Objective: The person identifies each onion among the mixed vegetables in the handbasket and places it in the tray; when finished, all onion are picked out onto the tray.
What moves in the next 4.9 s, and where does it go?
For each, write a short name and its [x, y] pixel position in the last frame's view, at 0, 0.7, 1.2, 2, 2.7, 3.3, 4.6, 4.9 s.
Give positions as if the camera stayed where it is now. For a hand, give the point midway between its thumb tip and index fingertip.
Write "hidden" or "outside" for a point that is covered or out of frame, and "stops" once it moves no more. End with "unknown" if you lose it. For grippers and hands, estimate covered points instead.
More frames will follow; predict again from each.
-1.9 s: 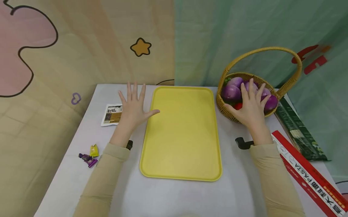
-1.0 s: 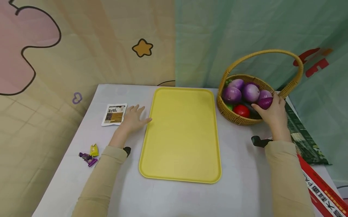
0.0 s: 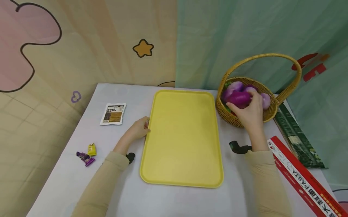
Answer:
small magenta onion: [239, 98] [177, 104] [175, 106] stops
dark purple onion: [227, 96] [227, 96] [227, 96] [227, 96] [231, 96] [215, 96] [197, 107] [197, 107]
right hand: [237, 97] [176, 103] [176, 105] [232, 89] [233, 95] [217, 94] [201, 102] [215, 95]

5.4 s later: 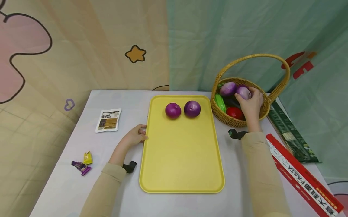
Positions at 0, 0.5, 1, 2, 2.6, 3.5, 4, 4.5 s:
violet onion: [243, 93] [241, 94] [237, 97] [176, 128] [172, 127] stops
right hand: [243, 90] [241, 92] [239, 94] [177, 124] [180, 123] [236, 86] [233, 89] [229, 92]

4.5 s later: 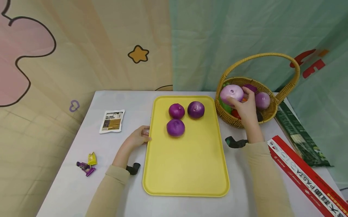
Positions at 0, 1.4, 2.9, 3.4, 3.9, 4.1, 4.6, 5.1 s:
pale lilac onion: [232, 95] [194, 125] stops
light purple onion: [262, 100] [262, 100] [261, 99] [249, 100] [191, 135] [179, 147] [173, 149] [178, 147]
right hand: [235, 92] [203, 119] [262, 96] [252, 95] [194, 131] [181, 142] [177, 145] [191, 138]

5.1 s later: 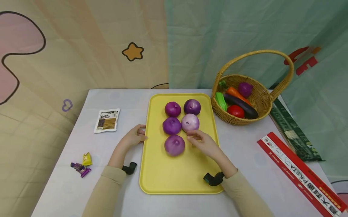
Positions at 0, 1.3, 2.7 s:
deep magenta onion: [245, 90] [244, 90] [196, 140]
right hand: [187, 136] [251, 83] [197, 138]

